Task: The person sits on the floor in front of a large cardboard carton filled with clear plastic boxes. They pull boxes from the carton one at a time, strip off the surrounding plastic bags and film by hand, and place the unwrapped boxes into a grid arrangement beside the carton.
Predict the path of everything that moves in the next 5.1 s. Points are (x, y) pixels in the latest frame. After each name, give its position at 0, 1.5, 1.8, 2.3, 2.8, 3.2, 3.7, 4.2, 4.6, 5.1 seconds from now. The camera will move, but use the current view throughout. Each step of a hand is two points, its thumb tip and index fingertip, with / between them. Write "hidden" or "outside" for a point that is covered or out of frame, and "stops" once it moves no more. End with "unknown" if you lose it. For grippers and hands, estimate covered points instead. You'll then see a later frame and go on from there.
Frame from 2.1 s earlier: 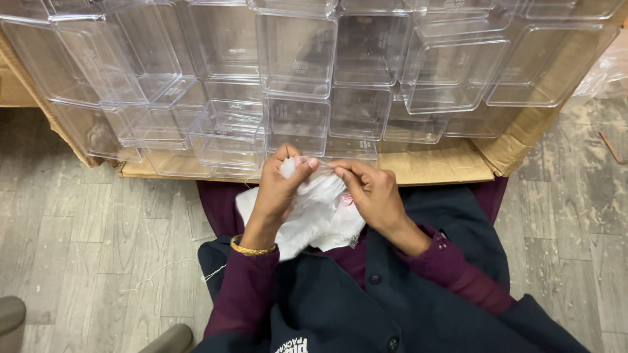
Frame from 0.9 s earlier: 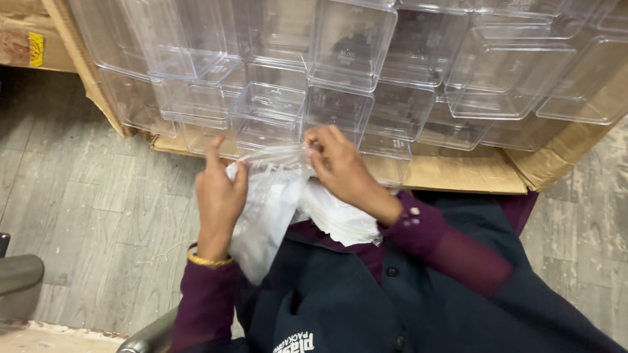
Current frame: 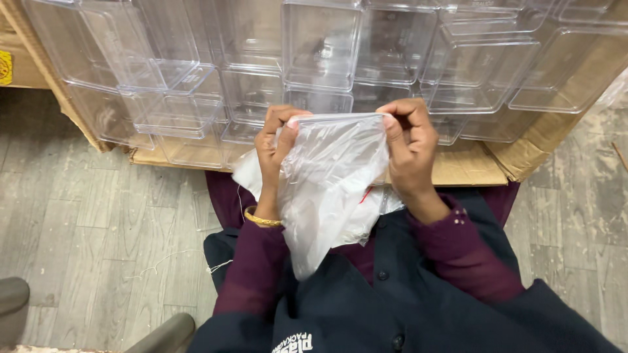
bunch of thin white plastic bags: (306, 221) (304, 189) (327, 192) (335, 194) (339, 189) (338, 192) (328, 201) (326, 204) (315, 210) (276, 190)
translucent plastic bag: (332, 172) (334, 225) outside (625, 82) hidden hidden hidden hidden hidden hidden
translucent plastic bag: hidden hidden hidden hidden hidden (350, 178) (343, 192) (351, 189) (343, 196) (330, 167)
clear plastic box: (334, 147) (336, 245) outside (621, 90) hidden hidden hidden hidden hidden hidden
left hand: (295, 126)/(303, 117) (324, 124)/(322, 124) (322, 137)/(320, 120) (325, 162)/(323, 142) (333, 146)/(340, 136) (342, 155)/(333, 151) (309, 150)/(312, 146) (312, 158)/(320, 166) (285, 160)/(283, 169) (297, 126)/(281, 131)
right hand: (386, 118)/(384, 116) (360, 181)/(344, 179) outside outside/(616, 88) (365, 171)/(368, 153) (378, 158)/(369, 149) (376, 156)/(365, 159) (381, 134)/(369, 145) (445, 127)/(424, 171) (387, 115)/(381, 116)

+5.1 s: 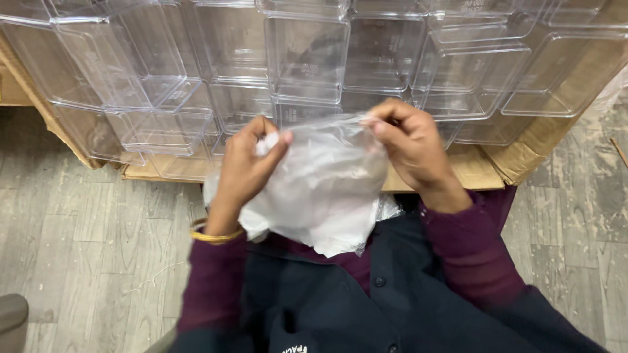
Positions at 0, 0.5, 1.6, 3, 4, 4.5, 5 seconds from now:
bunch of thin white plastic bags: (270, 201) (256, 196) (257, 203) (316, 179) (318, 199) (303, 197) (207, 166)
translucent plastic bag: (324, 176) (336, 176) (353, 194) hidden hidden hidden hidden
translucent plastic bag: hidden hidden hidden hidden (347, 179) (336, 167) (317, 111)
clear plastic box: (307, 123) (338, 157) (350, 184) hidden hidden hidden hidden
clear plastic box: hidden hidden hidden hidden (307, 22) (307, 22) (311, 43)
left hand: (289, 136)/(273, 141) (294, 143)/(287, 145) (311, 157)/(308, 158) (306, 123)/(310, 120) (331, 148)/(335, 158) (278, 121)/(280, 134) (267, 74)/(250, 53)
right hand: (379, 123)/(373, 124) (383, 132)/(372, 118) (378, 150)/(370, 151) unknown

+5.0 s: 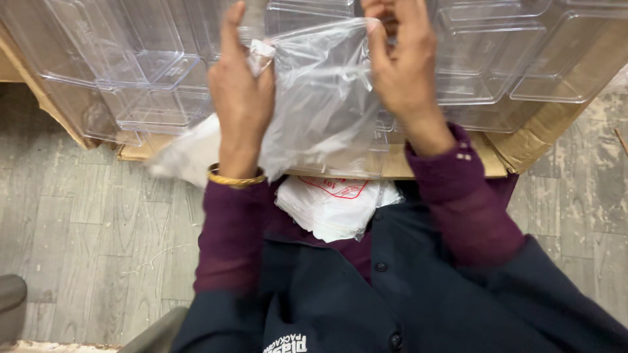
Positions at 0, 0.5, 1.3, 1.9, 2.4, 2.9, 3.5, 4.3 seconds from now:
bunch of thin white plastic bags: (206, 147) (287, 192) (256, 197) (341, 200) (326, 191) (328, 179) (328, 189) (303, 198)
translucent plastic bag: (319, 93) (345, 163) (364, 191) (512, 181) outside hidden hidden hidden
clear plastic box: (314, 20) (355, 129) (363, 162) (506, 195) (619, 81) hidden hidden hidden
left hand: (268, 53)/(250, 29) (310, 112)/(319, 95) (325, 135)/(326, 136) (366, 142)/(369, 137) (309, 123)/(329, 134) (309, 111)/(329, 128) (321, 131)/(332, 141) (277, 134)/(274, 147)
right hand: (376, 25)/(371, 11) (397, 103)/(392, 92) (397, 126)/(380, 133) (566, 155)/(539, 163) outside/(627, 81) (366, 161)/(365, 133) (369, 141)/(361, 139) (446, 107)/(418, 140)

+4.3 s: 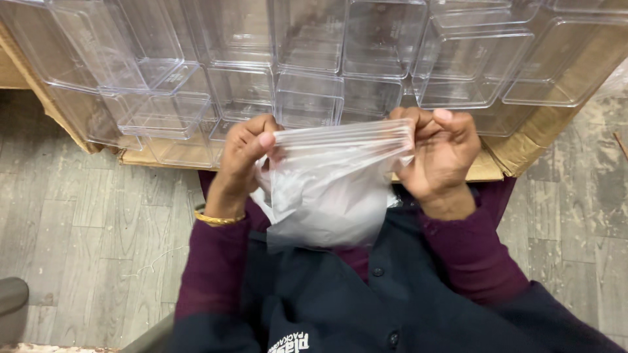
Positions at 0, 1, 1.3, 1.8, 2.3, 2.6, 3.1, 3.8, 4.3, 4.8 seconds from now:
bunch of thin white plastic bags: (299, 201) (307, 189) (312, 200) (273, 184) (332, 179) (333, 186) (345, 187) (346, 197) (373, 184) (339, 152)
translucent plastic bag: (334, 178) (336, 88) (355, 138) (367, 204) outside (614, 84) hidden hidden hidden hidden
translucent plastic bag: hidden hidden hidden hidden hidden hidden hidden (382, 177) (438, 165) (448, 96)
clear plastic box: (308, 101) (341, 127) (352, 148) (367, 224) outside (607, 96) hidden hidden hidden hidden
left hand: (273, 138)/(271, 151) (298, 117)/(301, 112) (313, 142)/(305, 134) (340, 111)/(336, 108) (338, 140)/(325, 105) (339, 143)/(336, 122) (351, 141)/(361, 135) (372, 151)/(366, 156) (375, 121)/(362, 133) (417, 43)/(403, 38)
right hand: (439, 112)/(412, 144) (381, 100)/(373, 88) (383, 125)/(375, 116) (402, 145)/(361, 152) outside outside (462, 158)/(458, 137) (412, 148)/(408, 152) (580, 137)/(511, 172) (518, 66)/(524, 39)

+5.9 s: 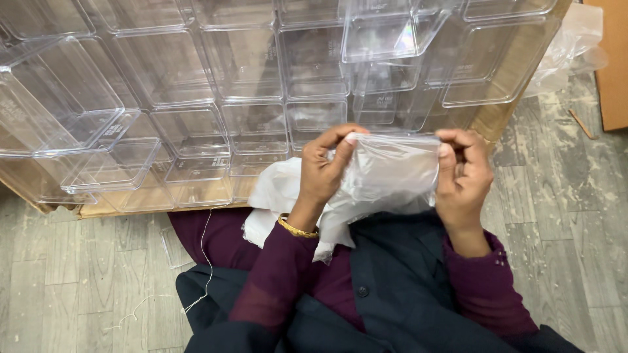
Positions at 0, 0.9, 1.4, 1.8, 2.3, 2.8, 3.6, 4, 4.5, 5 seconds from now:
bunch of thin white plastic bags: (294, 196) (287, 211) (283, 222) (269, 212) (312, 208) (308, 205) (133, 317) (159, 324) (267, 220) (290, 221)
translucent plastic bag: (388, 176) (384, 200) (363, 206) (343, 241) (482, 189) (515, 164) hidden hidden hidden hidden
clear plastic box: (392, 165) (390, 188) (365, 178) (348, 245) (468, 208) (515, 164) hidden hidden hidden hidden
clear plastic box: (391, 29) (391, 29) (391, 29) (391, 29) (391, 29) (391, 29) (393, 129) (335, 121) (317, 135) (317, 135)
flat clear plastic lid: hidden hidden hidden hidden hidden hidden (175, 223) (171, 275) (166, 332) (166, 332)
left hand: (354, 139)/(362, 132) (349, 167)/(340, 162) (326, 166)/(316, 173) (319, 153)/(309, 157) (352, 158)/(338, 130) (355, 162)/(356, 148) (135, 281)/(114, 255) (149, 286)/(139, 290) (243, 149)/(249, 147) (285, 181)/(284, 170)
right hand: (443, 145)/(443, 137) (435, 161)/(430, 158) (409, 160)/(403, 155) (386, 184)/(349, 182) (530, 174)/(519, 155) (549, 156)/(546, 150) (401, 169)/(422, 108) (368, 121)/(364, 95) (304, 209)/(300, 168) (322, 189)/(319, 181)

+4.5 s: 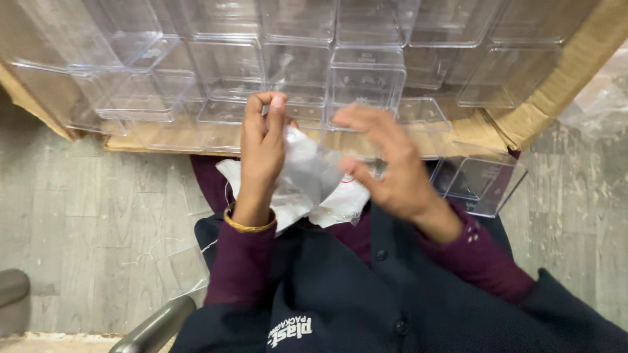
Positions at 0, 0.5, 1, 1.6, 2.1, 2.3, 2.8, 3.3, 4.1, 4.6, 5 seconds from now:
bunch of thin white plastic bags: (294, 176) (317, 180) (319, 194) (297, 183) (252, 154) (257, 156) (274, 180) (265, 188) (329, 160) (329, 164) (307, 159)
translucent plastic bag: hidden hidden (343, 170) (373, 172) (361, 113) (367, 120) (371, 166) (387, 165) outside outside hidden
clear plastic box: (365, 88) (365, 88) (365, 88) (365, 88) (367, 92) (373, 99) (371, 143) (373, 151) outside hidden hidden
left hand: (280, 98)/(285, 98) (318, 138)/(317, 127) (328, 133)/(336, 139) (339, 145)/(319, 147) (330, 61)/(321, 52) (332, 71)/(334, 55) (325, 109)/(332, 111) (324, 113)/(321, 120) (331, 102)/(332, 86) (323, 107)/(327, 98) (285, 96)/(299, 98)
right hand: (341, 166)/(342, 123) (354, 152)/(351, 144) (381, 130)/(374, 129) (482, 105)/(452, 138) (411, 63)/(403, 52) (417, 70)/(410, 55) (411, 110)/(404, 104) (388, 134)/(393, 111) outside outside (453, 204)/(469, 148)

